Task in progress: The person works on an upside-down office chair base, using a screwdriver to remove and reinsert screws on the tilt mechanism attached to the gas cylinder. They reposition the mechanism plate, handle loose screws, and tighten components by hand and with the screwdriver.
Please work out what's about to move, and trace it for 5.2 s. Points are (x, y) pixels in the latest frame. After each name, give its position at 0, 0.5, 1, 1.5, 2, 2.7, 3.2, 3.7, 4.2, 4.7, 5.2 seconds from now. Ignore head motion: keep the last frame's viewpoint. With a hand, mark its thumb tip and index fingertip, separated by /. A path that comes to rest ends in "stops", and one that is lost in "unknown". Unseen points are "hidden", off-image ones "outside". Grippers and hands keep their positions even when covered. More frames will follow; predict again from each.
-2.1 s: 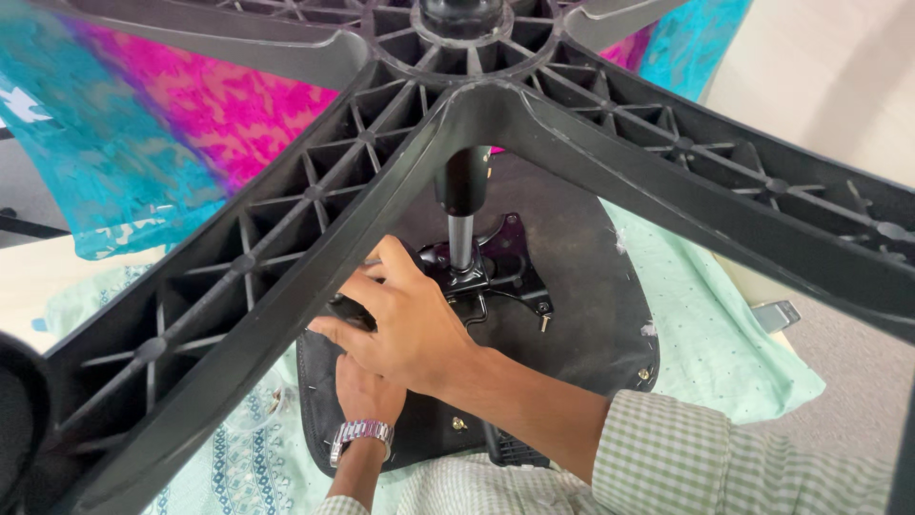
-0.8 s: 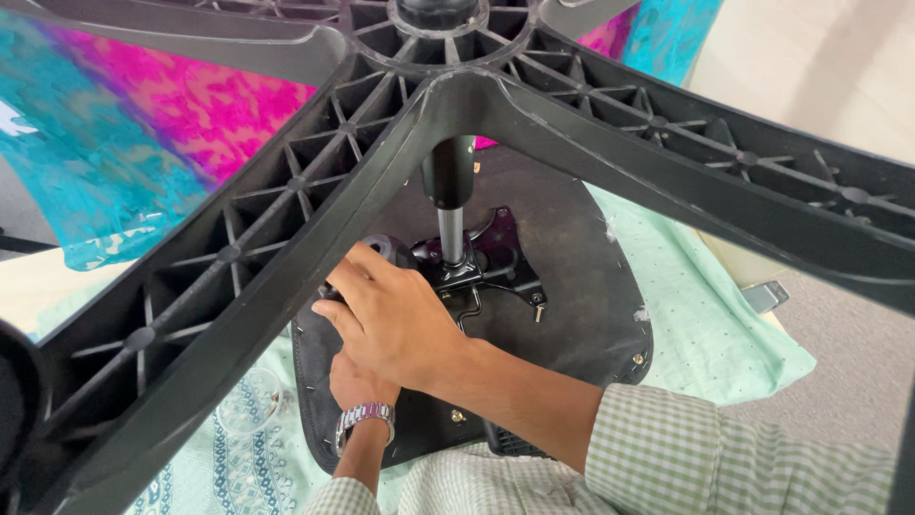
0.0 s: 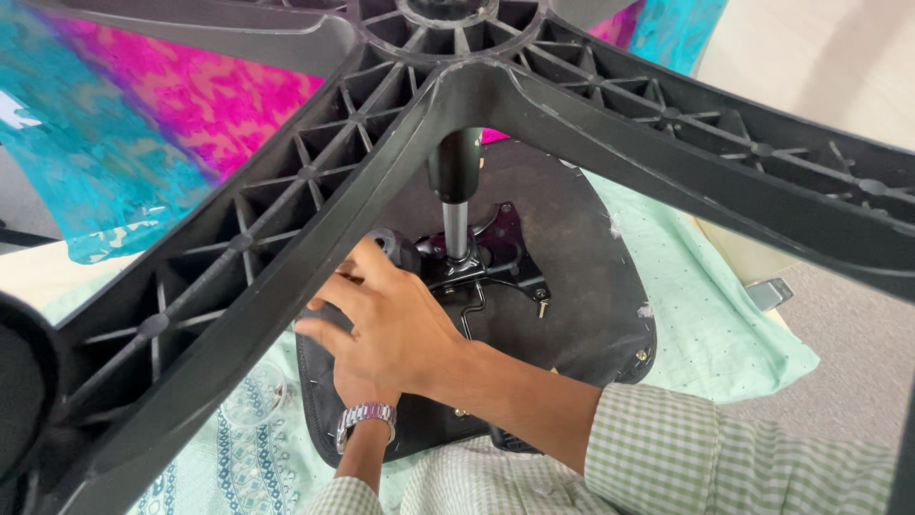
black-handled screwdriver: (347, 282) (348, 293) (341, 312) (338, 308) (338, 297) (331, 325) (333, 314) (335, 295) (350, 293) (343, 304) (346, 299)
left hand: (396, 333)/(373, 318) (389, 345)/(379, 359) (392, 341)/(380, 326) (393, 331)/(370, 319) (391, 342)/(387, 344) (394, 330)/(365, 308) (392, 333)/(382, 331) (388, 331)/(374, 329) (397, 341)/(382, 353) (386, 339)/(378, 348) (389, 330)/(375, 338)
right hand: (307, 332)/(304, 296) (325, 292)/(313, 269) (316, 310)/(310, 302) (324, 308)/(315, 293) (321, 303)/(309, 272) (286, 341)/(277, 302) (313, 326)/(300, 296) (327, 305)/(314, 269) (334, 291)/(325, 272) (327, 307)/(321, 285) (328, 288)/(317, 274)

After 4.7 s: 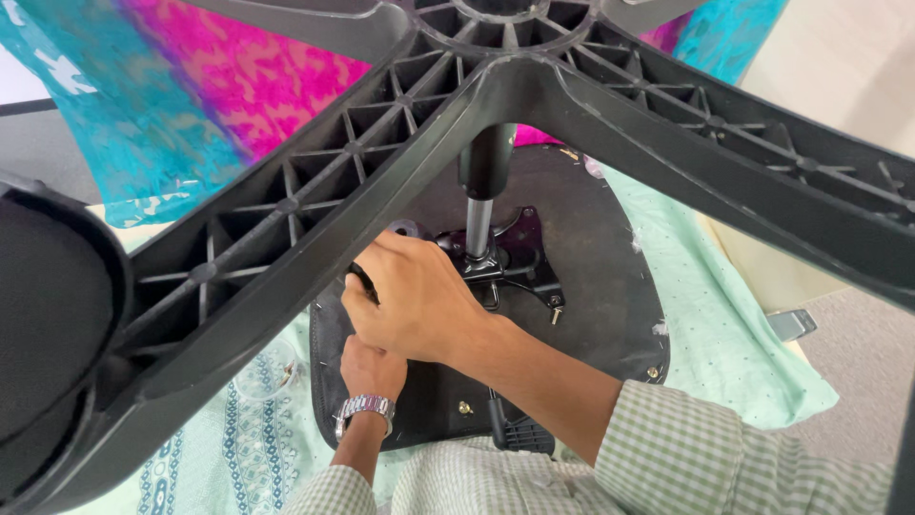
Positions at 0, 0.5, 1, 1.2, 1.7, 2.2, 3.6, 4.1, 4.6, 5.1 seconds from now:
black-handled screwdriver: (365, 283) (368, 278) (358, 279) (363, 281) (361, 286) (378, 257) (404, 256) (463, 247) (414, 269) (407, 269)
left hand: (398, 324)/(390, 333) (403, 316)/(388, 323) (401, 320)/(392, 317) (404, 323)/(399, 322) (404, 323)/(400, 326) (402, 318)/(394, 323) (402, 314)/(392, 317) (401, 310)/(387, 327) (397, 317)/(393, 312) (404, 315)/(389, 326)
right hand: (348, 285)/(344, 263) (351, 265)/(341, 251) (334, 287)/(332, 256) (342, 282)/(331, 254) (338, 287)/(331, 265) (378, 258)/(379, 242) (400, 248)/(402, 199) (463, 243)/(472, 202) (417, 266)/(420, 225) (406, 266)/(407, 225)

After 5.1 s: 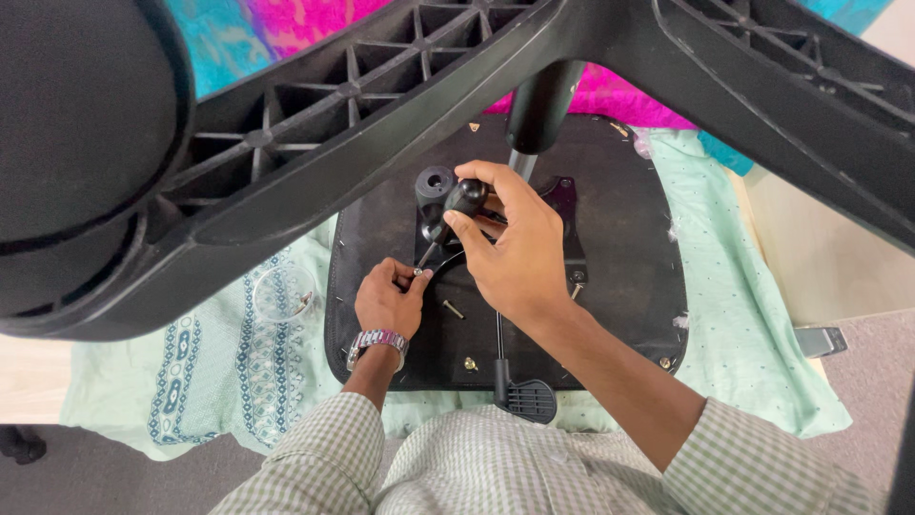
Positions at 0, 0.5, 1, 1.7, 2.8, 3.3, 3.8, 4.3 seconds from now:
black-handled screwdriver: (452, 219) (448, 223) (446, 225) (447, 223) (427, 224) (499, 209) (488, 223) (464, 240)
left hand: (428, 273)/(411, 282) (431, 273)/(411, 283) (431, 274)/(412, 284) (430, 275)/(413, 285) (434, 282)/(423, 262) (426, 272)/(408, 283) (423, 272)/(420, 267) (422, 276)/(422, 262)
right hand: (452, 216)/(460, 173) (447, 221)/(452, 179) (444, 225)/(447, 182) (446, 223)/(451, 180) (422, 206)/(425, 173) (514, 184)/(531, 145) (495, 208)/(514, 173) (462, 229)/(470, 195)

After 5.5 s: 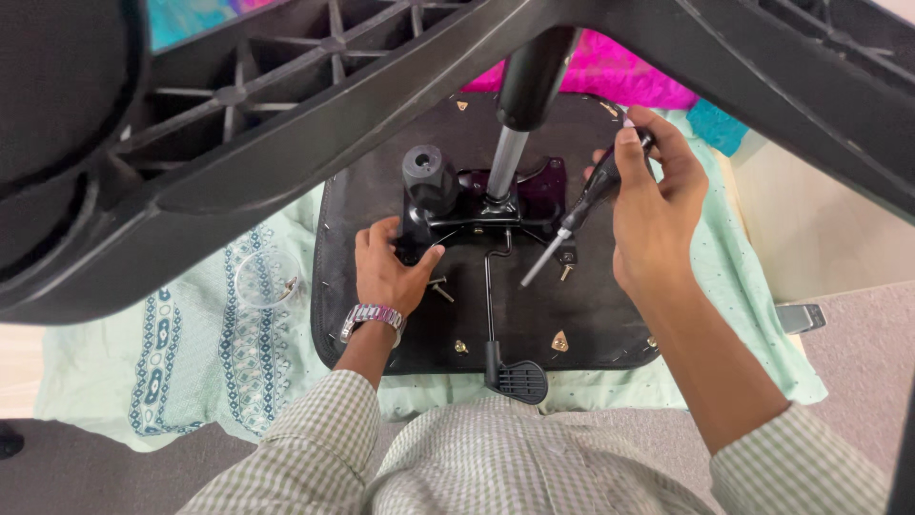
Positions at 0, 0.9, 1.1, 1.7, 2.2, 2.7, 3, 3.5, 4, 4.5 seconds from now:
black-handled screwdriver: (589, 197) (622, 257) stops
wheeled chair base with gas cylinder and tilt mechanism: (533, 82) (533, 93) (542, 87) (538, 95) (542, 80) (536, 109) (547, 98) (577, 64) (559, 69) (539, 73)
left hand: (437, 250)/(396, 222) (461, 212)/(391, 154) (457, 197)/(412, 143) (458, 195)/(419, 154) (463, 184)/(429, 164) (455, 200)/(431, 171) (471, 218)/(434, 178) (432, 277)/(408, 236) (463, 226)/(444, 170) (468, 240)/(437, 185)
right hand: (626, 132)/(624, 114) (516, 177)/(533, 96) (491, 124)/(491, 95) (503, 143)/(501, 126) (507, 125)/(505, 95) (529, 106)/(531, 69) (525, 108)/(535, 79) (532, 101)/(548, 81) (507, 121)/(535, 107) (514, 130)/(516, 105)

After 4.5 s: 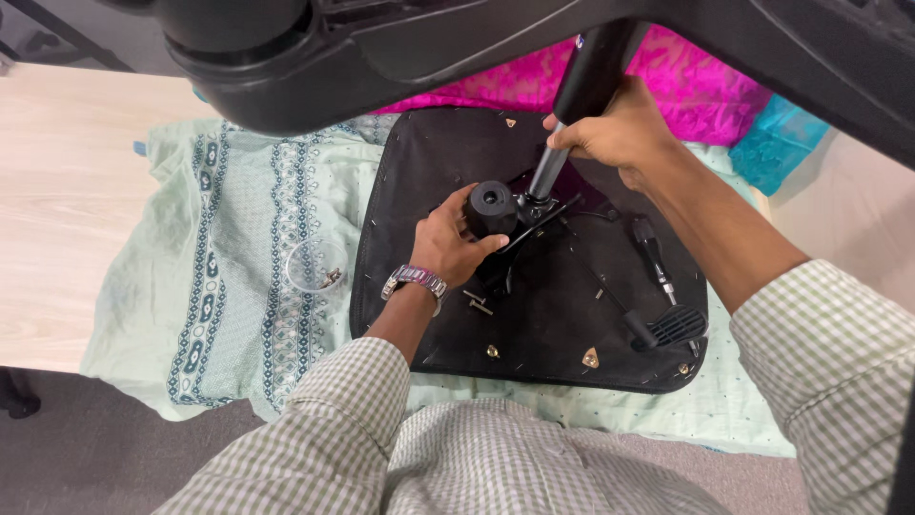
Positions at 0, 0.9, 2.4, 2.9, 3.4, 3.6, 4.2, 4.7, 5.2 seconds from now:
wheeled chair base with gas cylinder and tilt mechanism: (589, 79) (575, 75) (576, 86) (576, 74) (566, 99) (582, 96) (588, 47) (583, 56) (572, 59)
left hand: (501, 243)/(474, 189) (556, 316)/(546, 306) (522, 232)/(489, 186) (508, 245)/(480, 192) (519, 246)/(494, 215) (522, 245)/(499, 194) (535, 201)/(515, 184) (555, 245)/(540, 205) (566, 251)/(533, 199)
right hand: (553, 140)/(556, 116) (539, 131)/(544, 117) (564, 242)/(581, 179) (535, 98)/(546, 65) (550, 73)/(552, 40) (558, 77)/(561, 43) (544, 66)/(573, 44) (548, 79)/(576, 62) (540, 80)/(561, 60)

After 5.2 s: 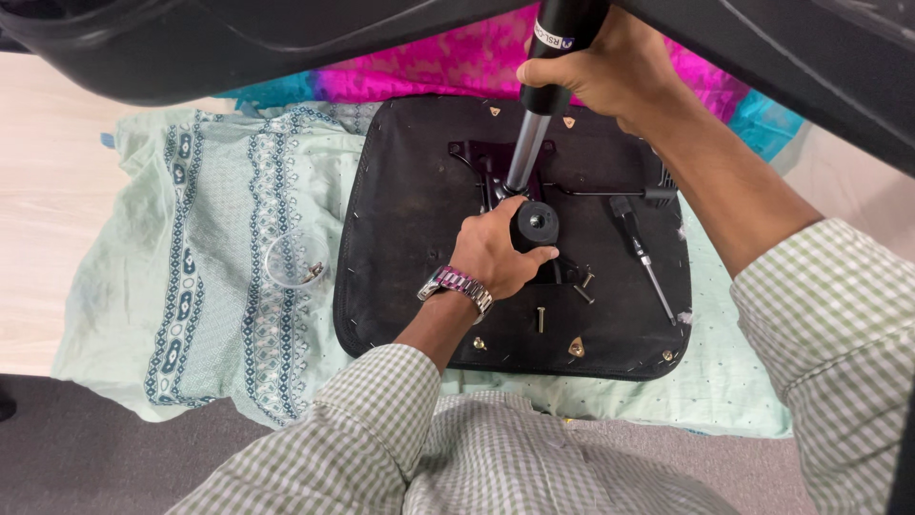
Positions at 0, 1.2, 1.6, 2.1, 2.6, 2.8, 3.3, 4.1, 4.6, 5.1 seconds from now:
wheeled chair base with gas cylinder and tilt mechanism: (558, 57) (564, 137) (563, 112) (559, 91) (530, 75) (523, 75) (529, 96) (516, 102) (526, 110) (520, 106)
left hand: (552, 253)/(518, 200) (590, 256)/(534, 212) (593, 230)/(541, 193) (590, 187)/(545, 160) (561, 127)/(521, 112) (554, 126)/(513, 116) (546, 148)/(511, 129) (442, 274)/(419, 240) stops
right hand: (525, 78)/(546, 58) (531, 115)/(534, 77) (621, 246)/(646, 249) (650, 246)/(670, 275) (642, 216)/(679, 235) (558, 240)/(588, 214) (568, 243)/(589, 223) (554, 229)/(567, 208) stops

